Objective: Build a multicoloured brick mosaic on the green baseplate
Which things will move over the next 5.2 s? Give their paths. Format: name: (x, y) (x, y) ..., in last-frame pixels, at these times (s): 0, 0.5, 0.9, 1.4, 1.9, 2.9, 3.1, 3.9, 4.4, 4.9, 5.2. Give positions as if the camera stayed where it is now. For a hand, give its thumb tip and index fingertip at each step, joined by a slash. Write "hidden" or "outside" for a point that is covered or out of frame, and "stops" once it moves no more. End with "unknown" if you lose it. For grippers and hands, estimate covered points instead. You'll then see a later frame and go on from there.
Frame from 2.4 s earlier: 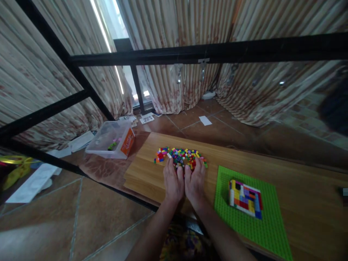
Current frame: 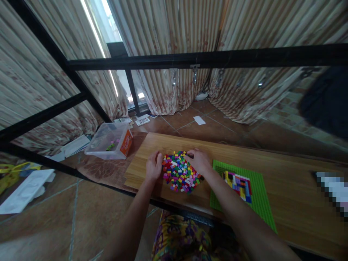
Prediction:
small purple brick: hidden hidden hidden (233, 223) (246, 206) (245, 186) hidden hidden hidden hidden hidden
right hand: (185, 156)/(187, 155) (187, 155)/(183, 156) (204, 217)/(200, 214) (233, 226)/(227, 217) (249, 209)/(242, 201) (249, 188)/(241, 184) (241, 179)/(233, 176) (234, 178)/(228, 180) (240, 184)/(234, 179) (233, 186)/(230, 179) (233, 186)/(230, 179)

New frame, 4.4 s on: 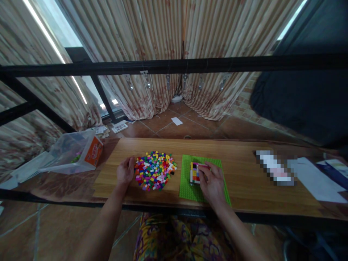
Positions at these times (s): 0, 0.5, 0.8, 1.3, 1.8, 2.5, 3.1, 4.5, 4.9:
right hand: (201, 172)/(197, 169) (196, 176)/(194, 170) (196, 176)/(194, 170) (196, 173)/(194, 170) (195, 176)/(193, 171) (172, 174)/(172, 175) (174, 176)/(171, 176) (186, 180)/(181, 179) (208, 174)/(204, 172)

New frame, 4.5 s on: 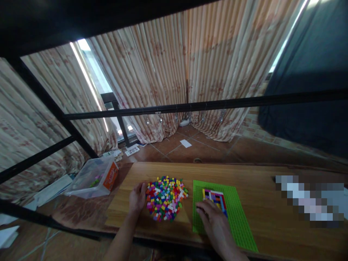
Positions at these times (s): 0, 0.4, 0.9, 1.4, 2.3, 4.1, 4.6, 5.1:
right hand: (199, 208)/(194, 208) (223, 203)/(218, 200) (209, 198)/(205, 200) (211, 201)/(206, 197) (210, 212)/(204, 204) (199, 218)/(191, 214) (202, 217)/(196, 217) (212, 212)/(206, 209)

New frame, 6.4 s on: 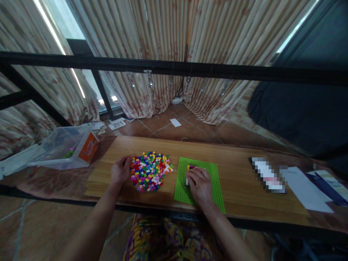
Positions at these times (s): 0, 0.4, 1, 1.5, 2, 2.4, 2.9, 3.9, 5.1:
right hand: (188, 176)/(184, 175) (189, 176)/(185, 174) (189, 176)/(185, 173) (190, 176)/(186, 172) (191, 179)/(188, 171) (191, 185)/(196, 165) (191, 184)/(189, 166) (173, 169)/(168, 169) (202, 170)/(199, 170)

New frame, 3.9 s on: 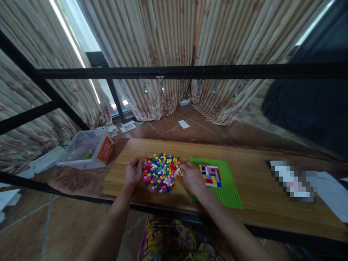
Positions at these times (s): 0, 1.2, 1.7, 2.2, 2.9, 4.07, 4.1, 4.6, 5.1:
right hand: (184, 171)/(179, 170) (215, 172)/(211, 172) (211, 172)/(210, 170) (210, 171)/(210, 170) (190, 182)/(185, 180) (207, 175)/(201, 173) (208, 175)/(203, 173) (208, 174)/(202, 170) (207, 172)/(202, 169)

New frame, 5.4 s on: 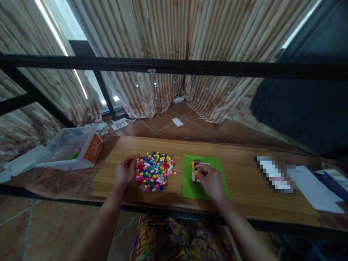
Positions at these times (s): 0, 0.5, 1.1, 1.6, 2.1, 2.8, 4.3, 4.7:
right hand: (199, 170)/(194, 167) (189, 172)/(184, 171) (162, 174)/(157, 170) (163, 172)/(161, 175) (168, 176)/(163, 172) (171, 170)/(168, 167) (174, 165)/(173, 168) (173, 162)/(171, 166)

